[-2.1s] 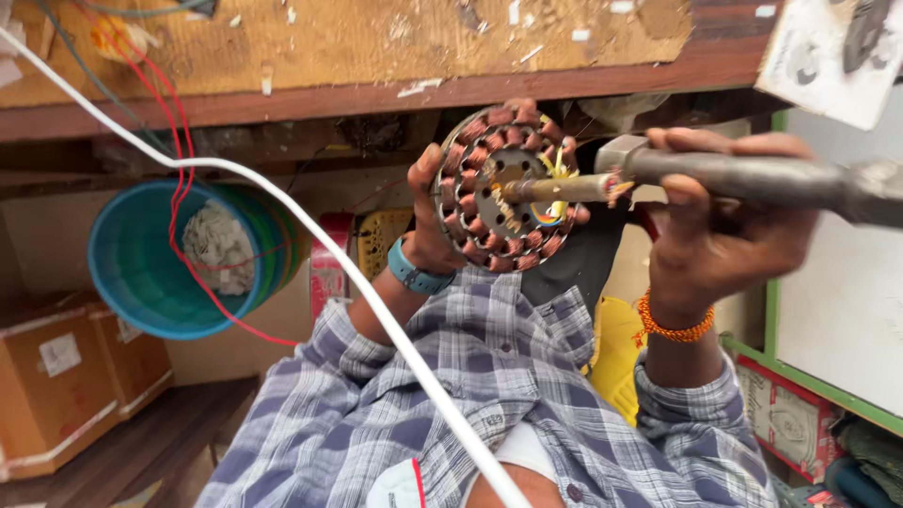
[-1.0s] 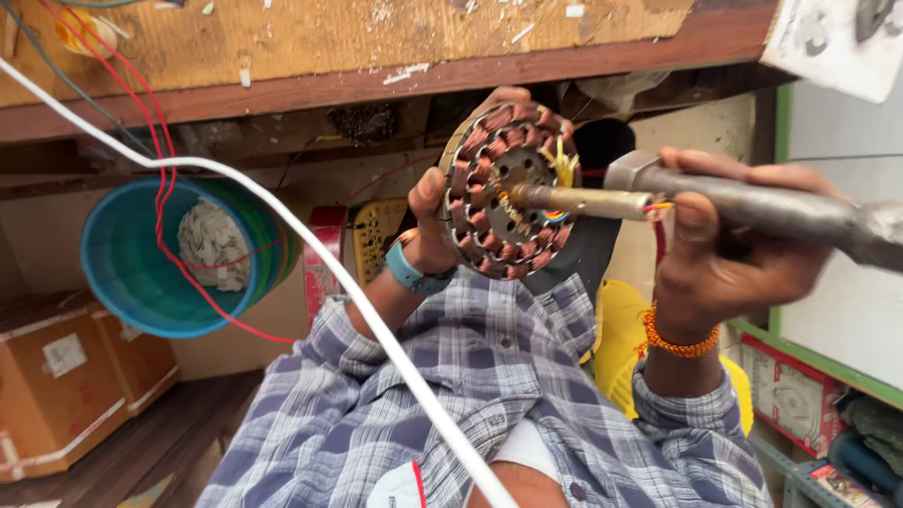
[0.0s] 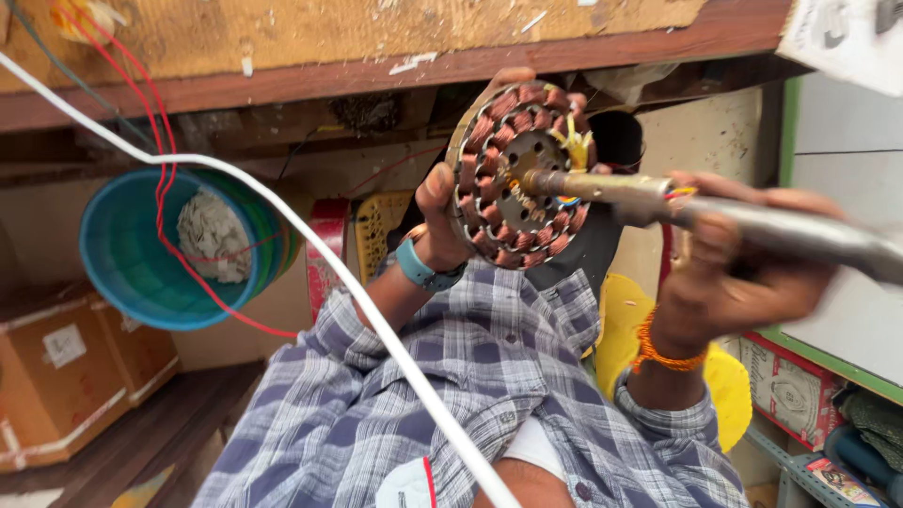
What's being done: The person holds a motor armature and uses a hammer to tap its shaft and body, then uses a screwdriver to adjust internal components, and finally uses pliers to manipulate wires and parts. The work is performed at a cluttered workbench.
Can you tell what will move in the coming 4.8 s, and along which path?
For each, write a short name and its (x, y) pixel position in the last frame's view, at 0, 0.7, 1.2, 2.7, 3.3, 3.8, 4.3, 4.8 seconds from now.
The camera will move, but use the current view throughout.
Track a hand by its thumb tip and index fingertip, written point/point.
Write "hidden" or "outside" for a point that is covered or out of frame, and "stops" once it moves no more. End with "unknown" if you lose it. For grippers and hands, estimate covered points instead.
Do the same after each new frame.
copper-wound motor armature with shaft: (522, 175) (533, 170) (535, 172) (508, 146) (448, 105) (427, 101) (461, 56) (549, 67)
large steel bolt used as a hammer: (769, 229) (727, 220) (719, 243) (716, 218) outside outside stops
left hand: (442, 179)/(529, 81) (459, 199)/(540, 75) (479, 237)/(512, 84) (456, 177)/(489, 70) (328, 90)/(470, 54) (316, 99)/(424, 52) (336, 55)/(443, 23) (388, 153)/(367, 58)
right hand: (692, 214)/(749, 197) (685, 216)/(747, 197) (674, 234)/(707, 220) (723, 209)/(733, 182) outside (513, 100)/(524, 16) (489, 96)/(489, 34) (623, 59)/(551, 14)

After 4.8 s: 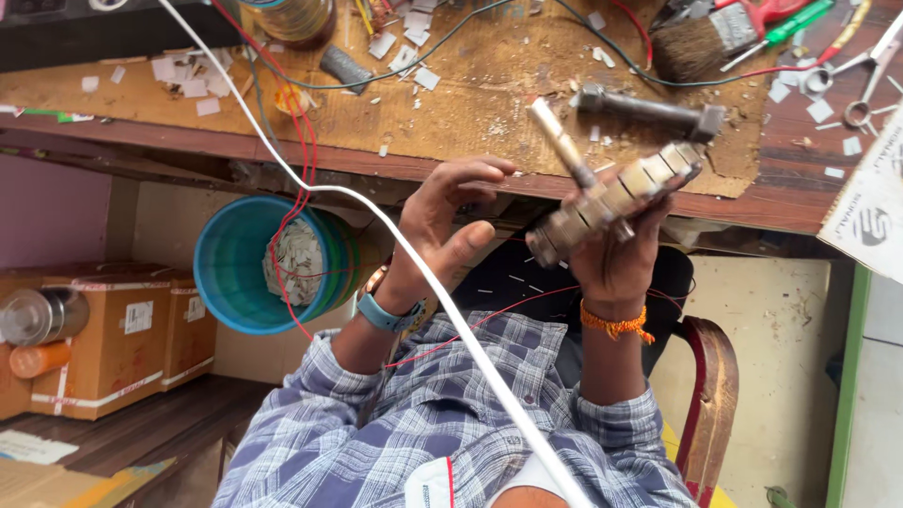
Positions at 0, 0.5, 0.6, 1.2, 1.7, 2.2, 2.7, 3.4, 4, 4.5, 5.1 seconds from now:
copper-wound motor armature with shaft: (612, 202) (546, 219) (528, 225) (487, 204) (528, 174) (568, 220) (573, 240) (601, 272) (600, 281) (601, 288) (602, 305)
large steel bolt used as a hammer: (648, 110) (648, 110) (648, 110) (638, 107) (703, 240) (738, 316) (699, 294) (747, 312) (785, 315) (783, 304) (800, 303)
left hand: (500, 233)/(501, 175) (497, 238)/(521, 184) (485, 250)/(504, 205) (469, 242)/(477, 224) (536, 210)/(536, 200) (549, 235)/(549, 220) (560, 263)/(558, 246) (581, 291)/(578, 270) (586, 302)/(591, 281) (588, 306)/(588, 283) (582, 329)/(593, 297)
right hand: (667, 209)/(620, 170) (596, 204)/(550, 185) (585, 212)/(526, 197) (656, 124)/(665, 95) (699, 250)/(744, 219) (735, 336)/(807, 307) (686, 309)/(765, 289) (713, 322)/(778, 304) (733, 326)/(803, 310) (741, 316)/(811, 302) (751, 310)/(820, 296)

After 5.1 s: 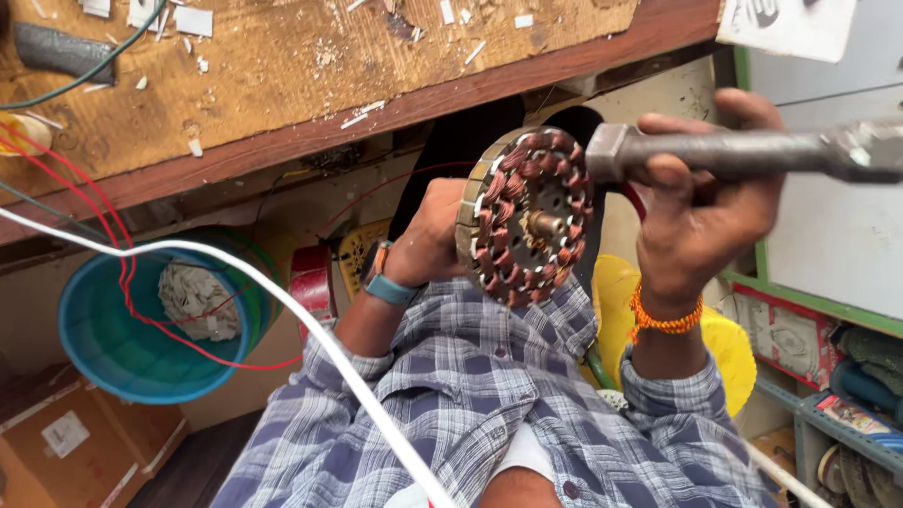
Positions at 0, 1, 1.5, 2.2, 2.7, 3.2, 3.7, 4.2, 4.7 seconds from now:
copper-wound motor armature with shaft: (525, 216) (547, 225) (533, 225) (522, 203) (514, 174) (466, 111) (448, 108) (443, 87) (441, 125)
large steel bolt used as a hammer: (748, 152) (757, 171) (756, 196) (642, 147) (717, 203) (711, 176) (686, 185) (711, 173) (622, 218)
left hand: (514, 251)/(512, 211) (513, 254)/(529, 210) (497, 246)/(523, 212) (493, 232)/(515, 194) (482, 201)/(491, 157) (453, 147)/(430, 113) (446, 139)/(412, 101) (448, 121)/(402, 82) (386, 128)/(414, 71)
right hand: (684, 166)/(755, 114) (673, 176)/(736, 111) (645, 188)/(733, 132) (585, 190)/(670, 128) (676, 241)/(759, 160) (694, 214)/(728, 160) (675, 229)/(700, 151) (697, 195)/(732, 124) (563, 255)/(615, 183)

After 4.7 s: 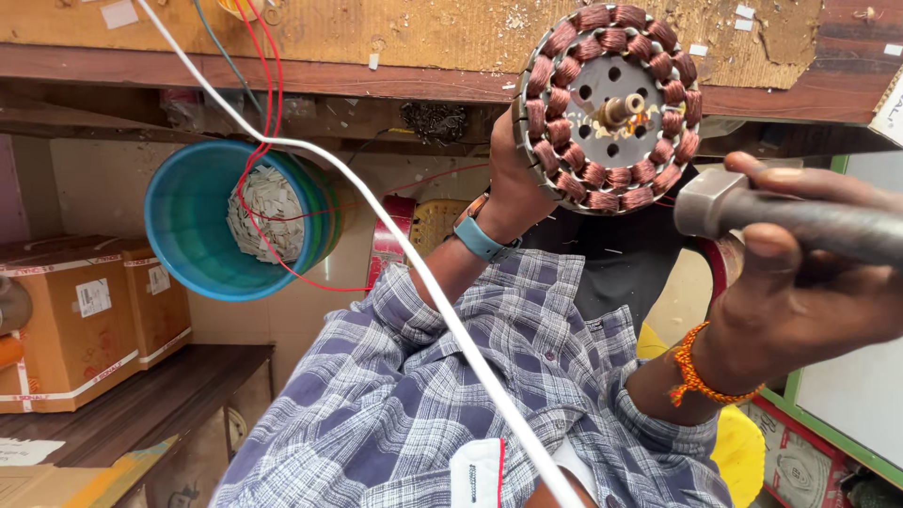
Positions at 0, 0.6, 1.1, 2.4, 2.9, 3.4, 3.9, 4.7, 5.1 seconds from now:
copper-wound motor armature with shaft: (608, 110) (607, 132) (625, 166) (651, 207) (648, 207) (658, 198) (661, 201) (657, 213) (654, 218)
large steel bolt used as a hammer: (818, 224) (819, 274) (798, 288) (880, 309) (834, 296) (805, 293) (795, 314) (799, 313) (842, 317)
left hand: (558, 97)/(603, 54) (572, 154)/(567, 110) (612, 189)/(603, 136) (654, 228)/(670, 161) (663, 228)/(669, 160) (667, 225)/(669, 165) (668, 229)/(665, 172) (663, 247)/(667, 179) (654, 259)/(666, 178)
right hand: (763, 237)/(800, 198) (746, 259)/(894, 225) (715, 267)/(844, 254) (791, 264)/outside (763, 268)/(867, 278) (750, 276)/(854, 289) (730, 293)/(827, 295) (738, 289)/(841, 294) (783, 304)/outside

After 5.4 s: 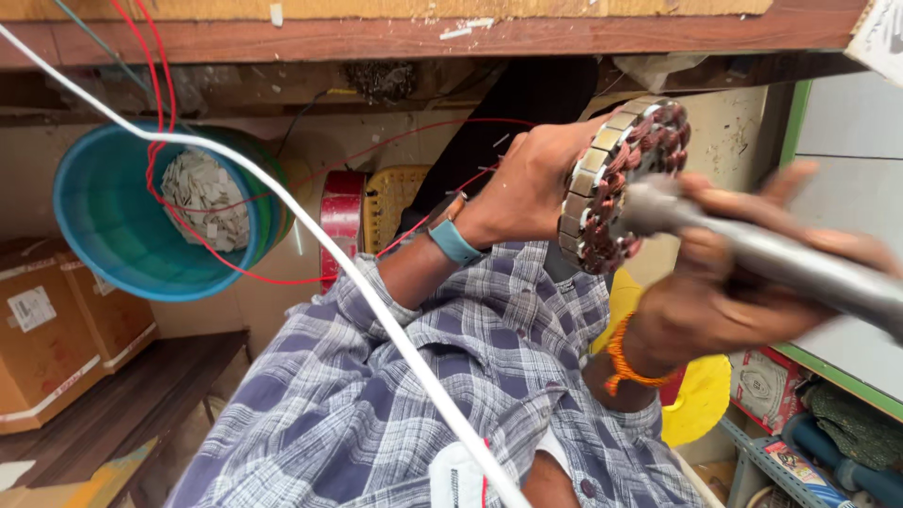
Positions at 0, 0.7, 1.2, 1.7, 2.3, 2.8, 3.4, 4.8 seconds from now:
copper-wound motor armature with shaft: (618, 181) (609, 183) (608, 183) (604, 189) (598, 186) (608, 186) (602, 188) (624, 175)
large steel bolt used as a hammer: (776, 260) (814, 233) (815, 233) (829, 206) (811, 175) (818, 180) (841, 211) (787, 251)
left hand: (615, 221)/(621, 155) (628, 222)/(643, 121) (607, 222)/(624, 122) (598, 222)/(613, 149) (599, 204)/(600, 158) (614, 211)/(642, 141) (597, 217)/(607, 161) (628, 218)/(638, 116)
right hand: (701, 218)/(822, 232) (726, 185)/(874, 206) (710, 174)/(870, 194) (718, 168)/(869, 187) (714, 164)/(879, 181) (721, 153)/(866, 180) (735, 166)/(865, 190) (714, 230)/(833, 250)

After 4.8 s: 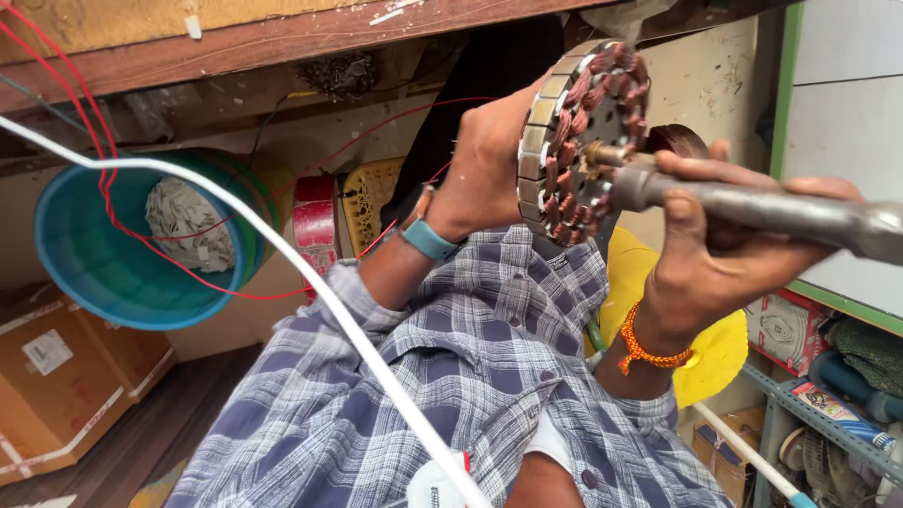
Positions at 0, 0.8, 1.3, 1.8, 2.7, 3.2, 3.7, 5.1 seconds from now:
copper-wound motor armature with shaft: (583, 143) (567, 152) (368, 66) outside outside outside outside outside
large steel bolt used as a hammer: (762, 209) (729, 256) outside outside stops
left hand: (595, 187)/(588, 75) (570, 180)/(568, 85) (434, 143)/(424, 65) outside outside outside outside outside
right hand: (687, 190)/(820, 197) (662, 224)/(809, 213) outside outside outside outside outside outside

